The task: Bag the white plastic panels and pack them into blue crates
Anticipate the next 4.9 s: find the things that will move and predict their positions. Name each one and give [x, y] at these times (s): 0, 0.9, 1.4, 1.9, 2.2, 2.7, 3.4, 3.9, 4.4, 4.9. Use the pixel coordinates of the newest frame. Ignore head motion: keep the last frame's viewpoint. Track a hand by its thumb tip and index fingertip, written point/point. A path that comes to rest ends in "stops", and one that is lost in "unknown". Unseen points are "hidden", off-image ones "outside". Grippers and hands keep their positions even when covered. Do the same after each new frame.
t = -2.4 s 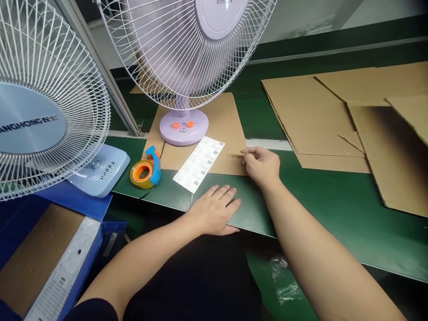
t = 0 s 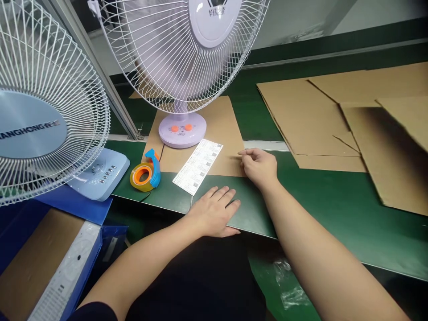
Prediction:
right hand: [243, 159]/[239, 155] [244, 158]/[239, 155] [243, 158]/[238, 155] [243, 158]/[238, 155] [244, 158]/[238, 155] [243, 158]/[238, 155] [243, 158]/[238, 155] [245, 157]/[238, 155] [259, 157]/[257, 152] unknown

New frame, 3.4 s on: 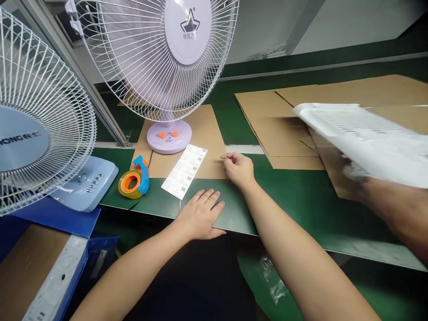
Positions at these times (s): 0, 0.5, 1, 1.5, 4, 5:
white plastic panel: [374, 143] [374, 143] [374, 143] hidden outside hidden
clear plastic bag: hidden [380, 236] [380, 236] [380, 236] [252, 186] [252, 144]
left hand: [226, 233]/[223, 202] [224, 232]/[224, 204] [222, 229]/[223, 203] [227, 230]/[223, 204] [231, 222]/[235, 209] [271, 127]/[267, 140]
right hand: [226, 162]/[222, 159] [227, 161]/[222, 159] [239, 161]/[238, 156] unknown

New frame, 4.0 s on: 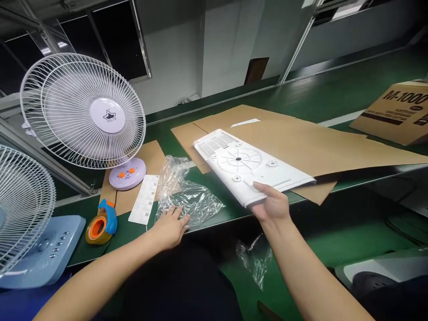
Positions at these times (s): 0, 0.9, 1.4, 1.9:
white plastic panel: [246, 164] hidden hidden [222, 236]
clear plastic bag: [186, 194] [179, 167] [185, 157] [185, 157]
left hand: [186, 228]/[189, 216] [184, 154]/[189, 161] [188, 162]/[193, 161] [195, 191]/[200, 186]

